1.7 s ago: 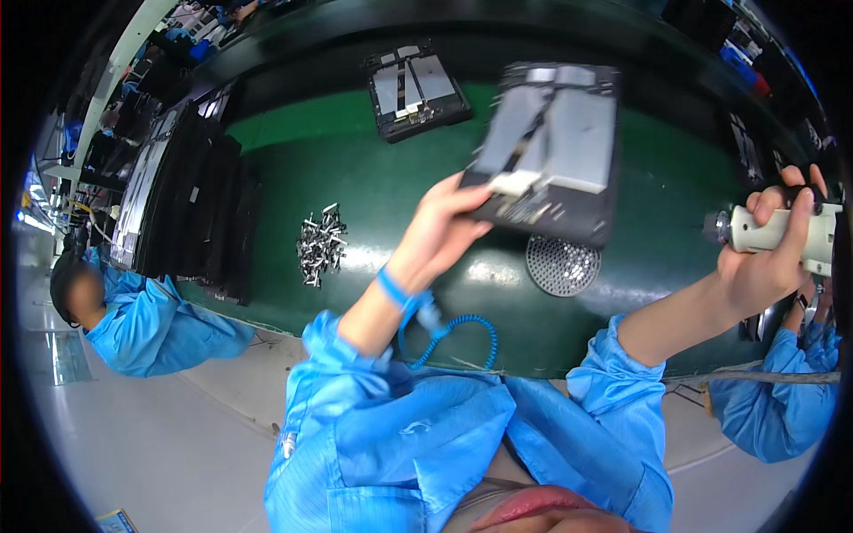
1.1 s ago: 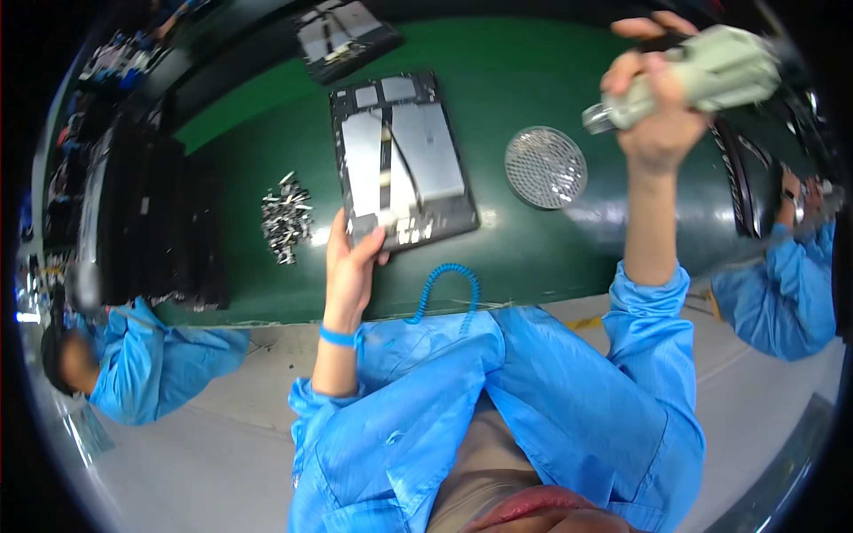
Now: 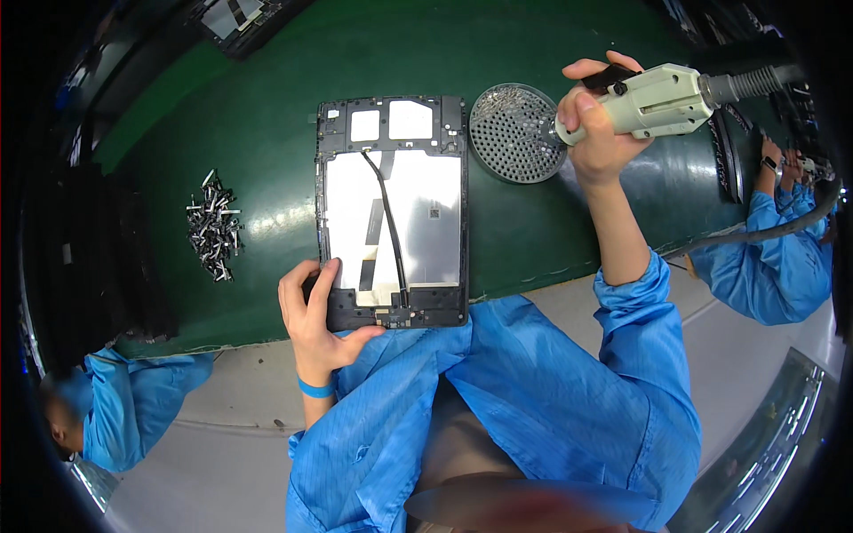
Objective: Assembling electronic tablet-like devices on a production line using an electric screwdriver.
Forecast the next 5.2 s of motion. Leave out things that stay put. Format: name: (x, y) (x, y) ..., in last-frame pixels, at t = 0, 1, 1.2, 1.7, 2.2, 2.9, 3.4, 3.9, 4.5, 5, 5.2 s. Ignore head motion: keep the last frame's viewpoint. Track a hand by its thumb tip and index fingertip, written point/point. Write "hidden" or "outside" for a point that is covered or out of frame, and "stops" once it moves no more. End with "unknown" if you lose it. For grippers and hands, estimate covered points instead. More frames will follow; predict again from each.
black tablet chassis with silver panel: (243, 19) (243, 19) (225, 12) (227, 5) stops
pale green electric screwdriver: (642, 105) (636, 108) (634, 105) (637, 104) (650, 112) (631, 92) (627, 91) (623, 89) (622, 94) (642, 91) (647, 87)
left hand: (391, 330)/(330, 263) (312, 201)/(259, 166) (275, 39)/(216, 52) (305, 18)/(291, 1) (523, 160)/(527, 139) (497, 134)/(500, 124) (499, 136)/(502, 126) (500, 132)/(503, 122) (498, 131)/(501, 122) (499, 126)/(499, 121) (506, 131)/(503, 127)
right hand: (584, 94)/(609, 51) (581, 95)/(605, 56) (580, 97)/(603, 56) (576, 96)/(599, 52) (596, 103)/(617, 53) (573, 94)/(590, 48) (572, 94)/(586, 46) (564, 93)/(578, 43) (559, 101)/(570, 51) (585, 83)/(601, 38) (599, 86)/(609, 34)

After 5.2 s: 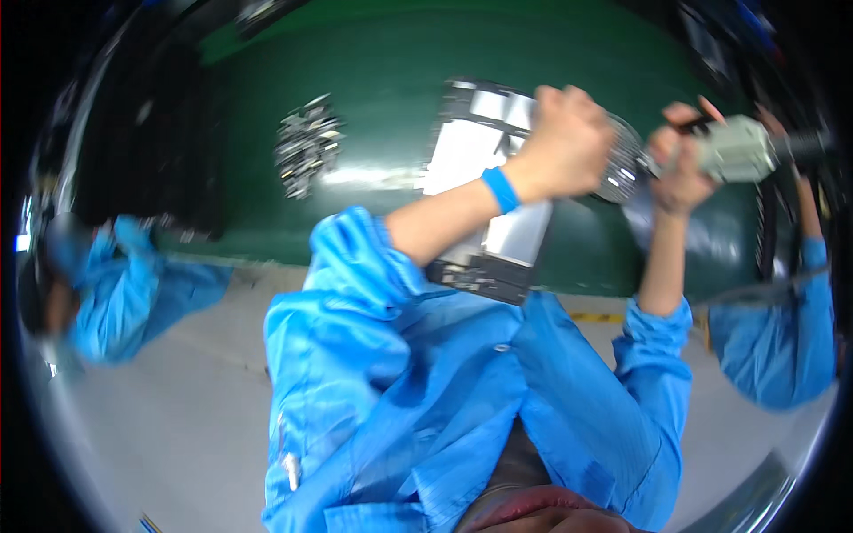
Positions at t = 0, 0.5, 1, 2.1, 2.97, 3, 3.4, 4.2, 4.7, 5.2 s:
pale green electric screwdriver: (720, 149) (696, 140) (690, 144) (686, 44) (541, 50) (536, 51) (520, 62) (506, 67) (488, 64) (506, 58)
small black and silver part: hidden hidden (368, 159) (469, 76) (458, 127) (457, 128) (458, 128) (458, 131) (454, 131) hidden
left hand: (598, 151)/(596, 147) (341, 171)/(332, 165) (355, 162)/(366, 155) (459, 71)/(459, 67) (445, 127)/(451, 124) (445, 127)/(451, 125) (443, 126)/(452, 124) (449, 127)/(454, 125) (443, 123)/(450, 125) (438, 116)/(441, 101)
right hand: (685, 137)/(701, 99) (694, 174)/(674, 75) (689, 192)/(670, 70) (630, 28)/outside (458, 52)/outside (457, 54)/(474, 2) (452, 64)/(466, 15) (432, 75)/(447, 25) (415, 85)/(423, 35) (436, 70)/(452, 26)

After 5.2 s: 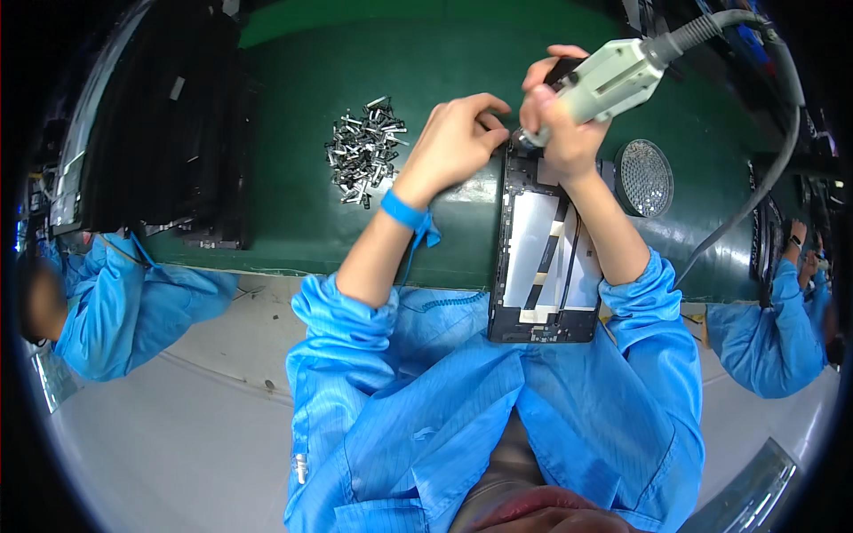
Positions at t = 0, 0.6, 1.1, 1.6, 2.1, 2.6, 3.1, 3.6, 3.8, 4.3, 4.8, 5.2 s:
black tablet chassis with silver panel: (549, 244) (552, 233) outside outside stops
black tablet chassis with silver panel: hidden (664, 26) (664, 26) (664, 26) (655, 12) (607, 1) (662, 89) (592, 194) (596, 195) (607, 191) (600, 187) (595, 186)
pale green electric screwdriver: (597, 89) (782, 127) (830, 211) (829, 202) (824, 182) (826, 182) (804, 180) (728, 186) (727, 192) (723, 205) stops
left hand: (503, 130)/(505, 117) (492, 309)/(471, 267) (439, 8)/(421, 6) (592, 18)/(551, 9) (579, 2)/outside (584, 20)/(552, 16) (561, 81)/(505, 24) (502, 259)/(466, 186) (501, 257)/(476, 187) (507, 244)/(487, 190) (498, 241)/(482, 192) (497, 242)/(482, 195)

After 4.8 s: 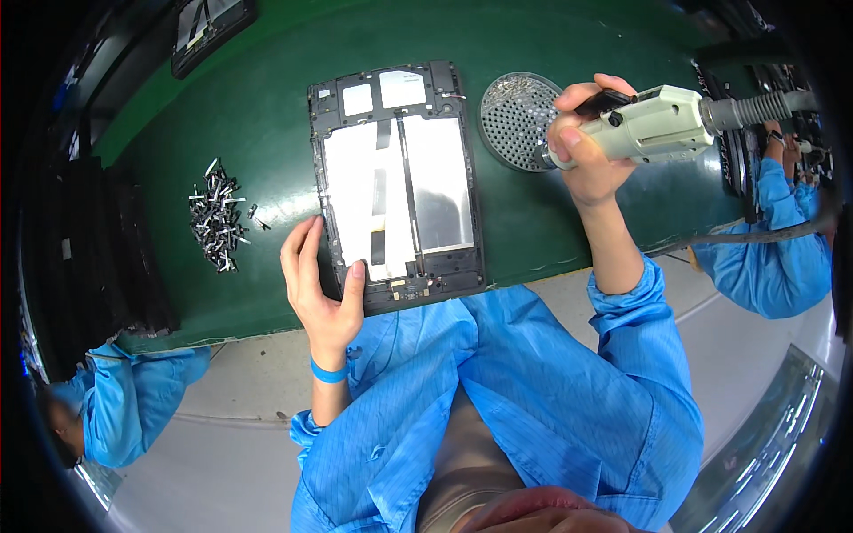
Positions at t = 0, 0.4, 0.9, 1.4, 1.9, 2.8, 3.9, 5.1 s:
black tablet chassis with silver panel: (397, 185) (393, 185) (387, 195) (371, 207) (376, 226) stops
pale green electric screwdriver: (636, 128) (632, 135) (627, 128) (644, 111) outside hidden (263, 56) (247, 92)
small black and silver part: hidden hidden hidden hidden (258, 202) (334, 81) (353, 128) (356, 128)
left hand: (358, 261)/(319, 220) (358, 263)/(321, 223) (361, 261)/(324, 220) (358, 258)/(326, 223) (251, 206)/(253, 197) (319, 82)/(318, 78) (344, 125)/(347, 124) (345, 125)/(350, 124)
right hand: (568, 127)/(599, 70) (557, 138)/(591, 72) (550, 144)/(575, 73) (574, 124)/(594, 41) outside unknown

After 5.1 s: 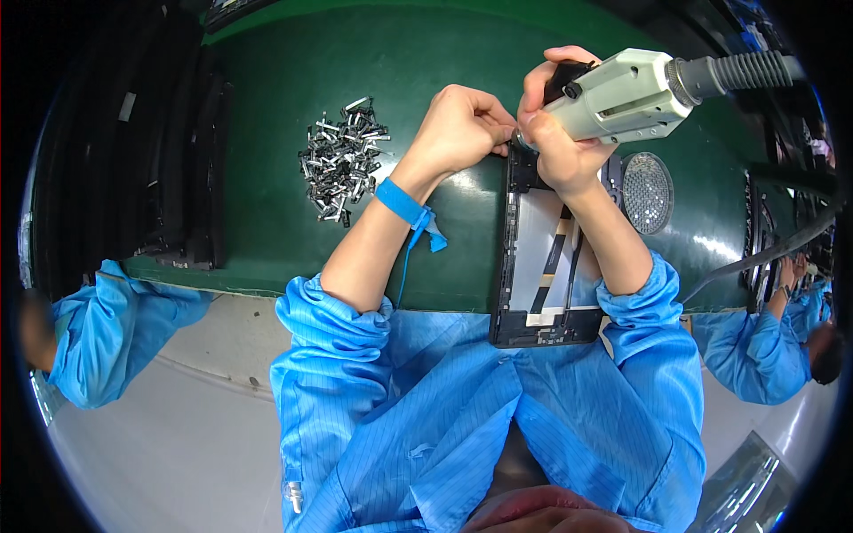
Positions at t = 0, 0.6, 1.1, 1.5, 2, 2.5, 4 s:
black tablet chassis with silver panel: (553, 249) (553, 249) (599, 240) outside outside stops
pale green electric screwdriver: (613, 101) (733, 110) (749, 94) (710, 110) stops
round perforated screw tray: (646, 193) (646, 193) (646, 193) (646, 193) (645, 193) (618, 176) (575, 186)
left hand: (507, 130)/(511, 131) (505, 299)/(474, 247) (477, 295)/(446, 237) outside (516, 77)/(501, 54) (537, 89)/(534, 82) (510, 69)/(530, 73)
right hand: (526, 107)/(543, 49) (670, 85)/(658, 27) (687, 64)/(691, 59) (663, 164)/(698, 144) (606, 210)/(665, 160) (590, 199)/(647, 143) (552, 216)/(596, 150)

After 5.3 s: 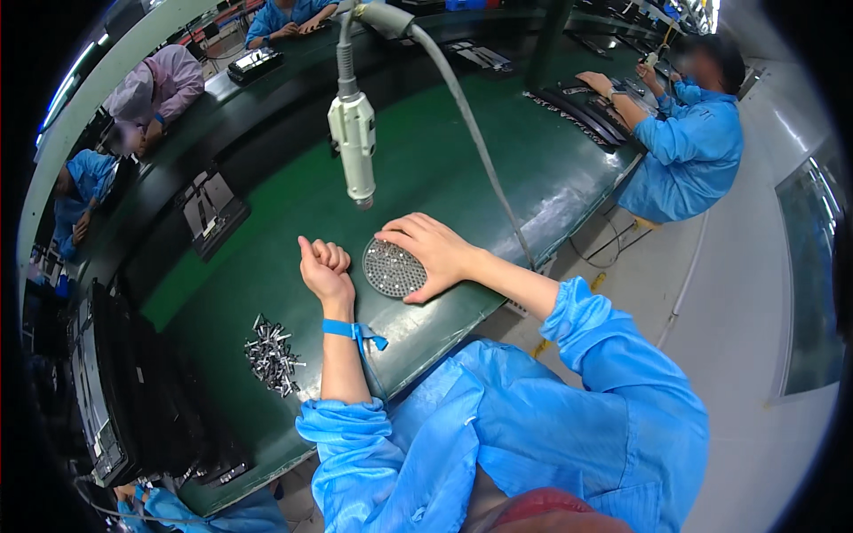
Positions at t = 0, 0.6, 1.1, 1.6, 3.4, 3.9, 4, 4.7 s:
round perforated screw tray: (395, 265) (397, 237) (401, 244) (408, 239) (437, 264) (433, 270) (435, 271) (425, 271)
left hand: (296, 238)/(321, 265) (281, 233)/(306, 228) (336, 222)/(338, 231) (341, 222)/(342, 232) (344, 226)/(346, 234) (345, 225)/(345, 232) (348, 225)/(347, 232) (339, 234)/(340, 247)
right hand: (409, 292)/(382, 236) (407, 262)/(396, 201) (415, 266)/(397, 208) (427, 271)/(409, 204) (446, 294)/(451, 202) (448, 300)/(441, 215) (447, 302)/(445, 216) (434, 301)/(418, 235)

